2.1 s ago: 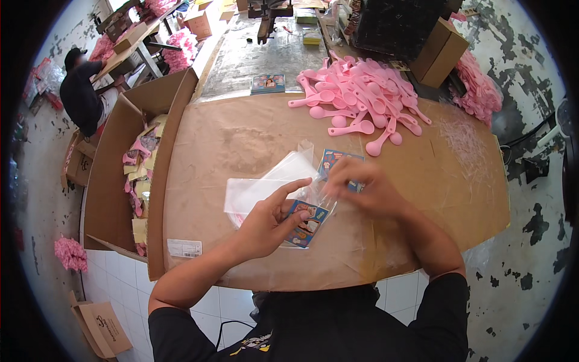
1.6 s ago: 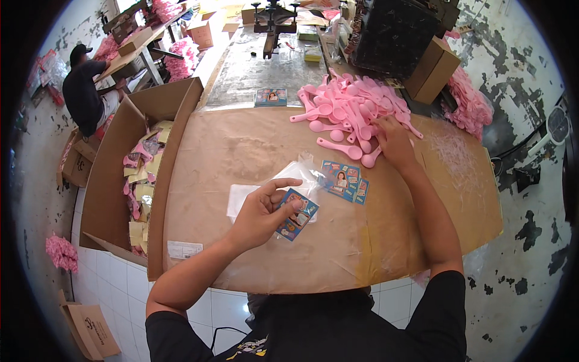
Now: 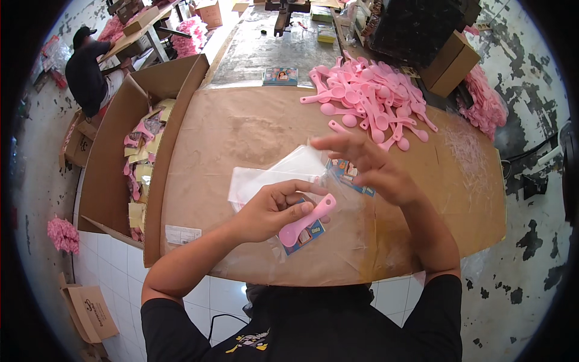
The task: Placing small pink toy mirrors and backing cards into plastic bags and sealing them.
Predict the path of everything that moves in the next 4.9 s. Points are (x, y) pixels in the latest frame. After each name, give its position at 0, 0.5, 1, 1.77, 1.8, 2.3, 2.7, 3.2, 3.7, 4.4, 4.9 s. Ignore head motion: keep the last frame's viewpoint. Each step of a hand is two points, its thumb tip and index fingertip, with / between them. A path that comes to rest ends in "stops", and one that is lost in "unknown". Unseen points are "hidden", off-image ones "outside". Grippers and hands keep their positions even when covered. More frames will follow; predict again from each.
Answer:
clear plastic bag: (308, 222) (344, 193) (322, 215) (315, 216) (316, 215) (318, 210) (319, 209) (324, 208) (323, 210) (318, 192) hidden
blue printed card with yellow back: (303, 228) (345, 201) (321, 231) (316, 226) (317, 225) (318, 219) (319, 215) (324, 212) (323, 213) (318, 192) hidden
pink toy mirror: (306, 222) (343, 199) (313, 206) (312, 202) (313, 200) (313, 195) (313, 190) (316, 189) (320, 188) (307, 189) hidden
clear plastic bag: (258, 184) (258, 184) (258, 184) (258, 184) (258, 184) (258, 184) (258, 184) (258, 184) (258, 184) (258, 184) (276, 190)
left hand: (311, 206)/(324, 192) (318, 223)/(329, 181) (311, 204)/(319, 177) (308, 196)/(315, 175) (308, 194)/(315, 175) (305, 184)/(310, 168) (302, 182)/(308, 167) (302, 188)/(311, 180) (302, 193)/(311, 185) (298, 197)/(302, 177) (298, 209)/(305, 193)
right hand: (355, 173)/(325, 134) (360, 192)/(361, 184) (340, 168)/(338, 156) (417, 159)/(415, 159) (443, 161)/(439, 164) (476, 151)/(476, 129) (331, 197)/(323, 182) (342, 187)/(335, 180) (341, 190)/(336, 185) (345, 187)/(339, 169) (360, 167)/(364, 145)

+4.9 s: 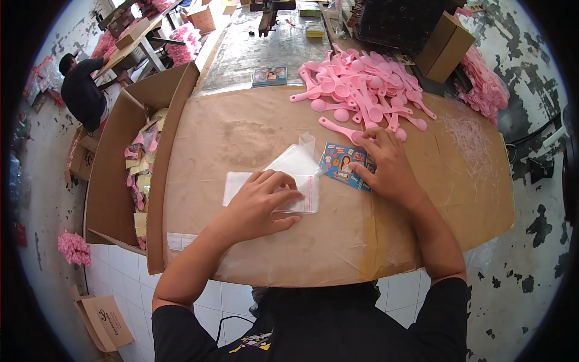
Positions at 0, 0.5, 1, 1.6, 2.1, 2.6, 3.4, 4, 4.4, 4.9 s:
clear plastic bag: (271, 192) (274, 189) (271, 188) (270, 188) (287, 196) (301, 207) (305, 202) (307, 201) (309, 197) (309, 196)
blue printed card with yellow back: (344, 163) (345, 161) (337, 167) (323, 208) (326, 203) (329, 198) (308, 200) (309, 199) (316, 185) (315, 185)
left hand: (294, 210)/(300, 194) (292, 203)/(293, 196) (287, 185)/(285, 177) (282, 177)/(277, 158) (272, 173)/(257, 142) (296, 198)/(286, 155) (302, 207)/(298, 170) (306, 205)/(307, 177) (304, 203)/(307, 187) (302, 199)/(303, 184)
right hand: (356, 162)/(358, 140) (353, 159)/(357, 142) (349, 163)/(350, 152) (338, 205)/(331, 198) (336, 189)/(326, 178) (340, 191)/(326, 177) (327, 199)/(326, 183) (330, 191)/(329, 178) (339, 180)/(339, 165) (336, 185)/(337, 167)

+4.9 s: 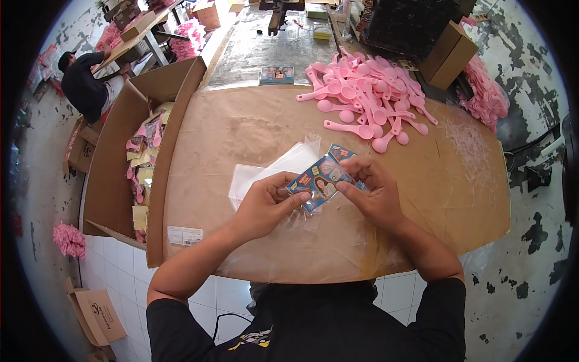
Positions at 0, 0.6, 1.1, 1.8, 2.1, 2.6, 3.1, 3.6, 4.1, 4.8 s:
clear plastic bag: (312, 195) (319, 188) (306, 209) (305, 193) (302, 193) (300, 196) (302, 208) (304, 218) (303, 225) (321, 191)
blue printed card with yellow back: (319, 183) (331, 169) (305, 211) (303, 201) (300, 199) (298, 202) (301, 206) (303, 219) (301, 232) (320, 190)
pink toy mirror: (387, 138) (387, 138) (388, 139) (388, 140) (391, 166) (381, 148) (339, 179) (299, 218) (297, 227) (321, 185)
left hand: (307, 196)/(307, 181) (305, 195)/(308, 180) (306, 200)/(311, 194) (298, 185)/(304, 184) (300, 181)/(307, 178) (304, 188)/(308, 176) (308, 193)/(313, 179) (307, 198)/(318, 184) (310, 208)/(324, 196) (314, 211)/(320, 163)
right hand: (340, 183)/(342, 166) (358, 160)/(356, 153) (334, 199)/(326, 194) (397, 143)/(385, 133) (395, 146)/(385, 136) (399, 152)/(393, 144) (363, 166)/(352, 163) (350, 155)/(286, 142) (337, 190)/(310, 181) (341, 178)/(344, 169)

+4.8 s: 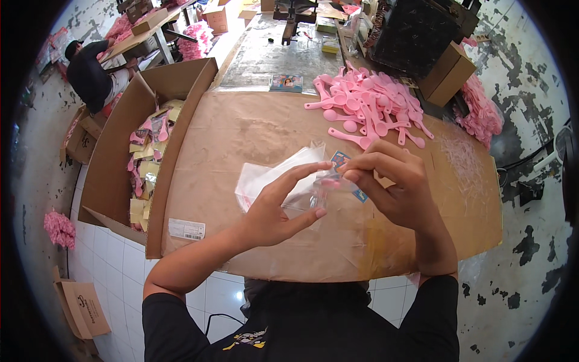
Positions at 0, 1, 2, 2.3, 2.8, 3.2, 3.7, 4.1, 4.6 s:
clear plastic bag: (330, 188) (308, 226) (310, 205) (316, 206) (319, 205) (322, 211) (320, 211) (320, 206) (272, 143)
blue printed card with yellow back: (329, 187) (305, 235) (308, 216) (315, 212) (319, 210) (320, 214) (320, 212) (320, 207) (270, 141)
pink toy mirror: (330, 183) hidden (312, 190) (315, 187) (316, 186) hidden hidden hidden (292, 160)
left hand: (320, 209)/(328, 164) (315, 209)/(318, 174) (304, 185)/(312, 179) (304, 181)/(312, 176) (304, 184)/(312, 179) (301, 190)/(312, 179) (299, 188)/(312, 183) (303, 187)/(311, 179) (240, 145)/(253, 138)
right hand: (349, 177)/(352, 169) (334, 168)/(337, 161) (407, 168)/(407, 147) (329, 201)/(323, 185) (333, 185)/(327, 180) (339, 186)/(331, 180) (346, 190)/(332, 184) (336, 191)/(330, 171) (355, 175)/(352, 154)

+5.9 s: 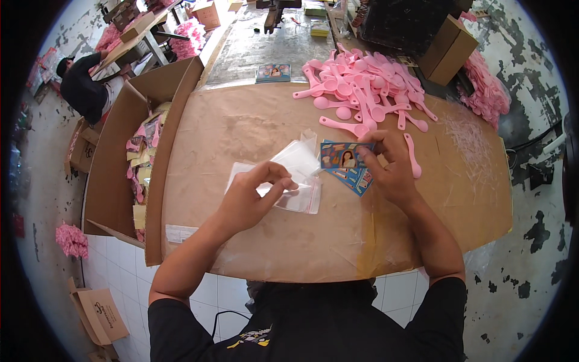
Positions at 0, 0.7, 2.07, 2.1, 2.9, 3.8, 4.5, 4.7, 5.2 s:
clear plastic bag: (276, 190) (282, 192) (300, 202) (299, 202) (294, 210) (311, 199) (304, 218) (303, 222) (305, 228)
blue printed card with yellow back: (345, 156) (328, 177) (293, 211) (291, 210) (288, 209) (307, 220) (297, 232) (294, 235) (297, 244)
pink toy mirror: (413, 157) (413, 157) (403, 143) (403, 144) (291, 221) (305, 198) (294, 241) (288, 244) (290, 253)
left hand: (287, 181)/(288, 175) (289, 183)/(292, 160) (298, 191)/(301, 167) (298, 192)/(301, 167) (296, 185)/(304, 171) (304, 196)/(309, 167) (300, 195)/(303, 163) (305, 199)/(306, 165) (302, 203)/(307, 167)
right hand: (360, 151)/(362, 140) (346, 169)/(345, 158) (401, 146)/(401, 132) (397, 148)/(396, 132) (325, 174)/(312, 149) (320, 178)/(322, 172) (309, 183)/(310, 169) (313, 180)/(315, 167) (322, 185)/(319, 174)

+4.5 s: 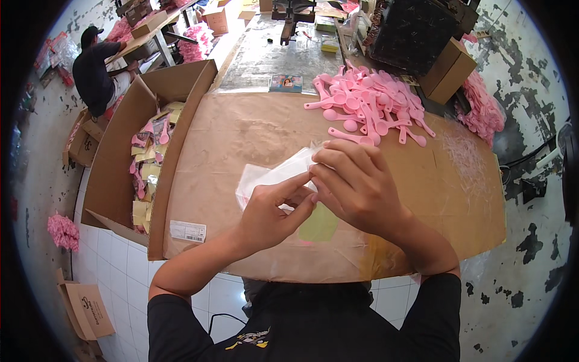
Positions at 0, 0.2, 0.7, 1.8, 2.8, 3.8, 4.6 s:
clear plastic bag: (317, 215) (315, 220) (316, 225) (318, 201) (326, 208) (323, 212) (320, 197)
blue printed card with yellow back: (318, 223) (314, 226) (315, 234) (318, 209) (326, 212) (323, 211) (320, 196)
pink toy mirror: (307, 237) (300, 241) (302, 249) (318, 226) (326, 228) (324, 232) (326, 225)
left hand: (311, 196)/(315, 167) (315, 201)/(318, 169) (312, 205)/(317, 172) (304, 180)/(312, 164) (304, 194)/(315, 187) (307, 196)/(315, 185) (303, 198)/(308, 187)
right hand: (322, 184)/(324, 171) (324, 183)/(327, 170) (333, 187)/(332, 176) (431, 155)/(434, 137) (342, 189)/(333, 182) (340, 193)/(331, 185) (346, 188)/(337, 174)

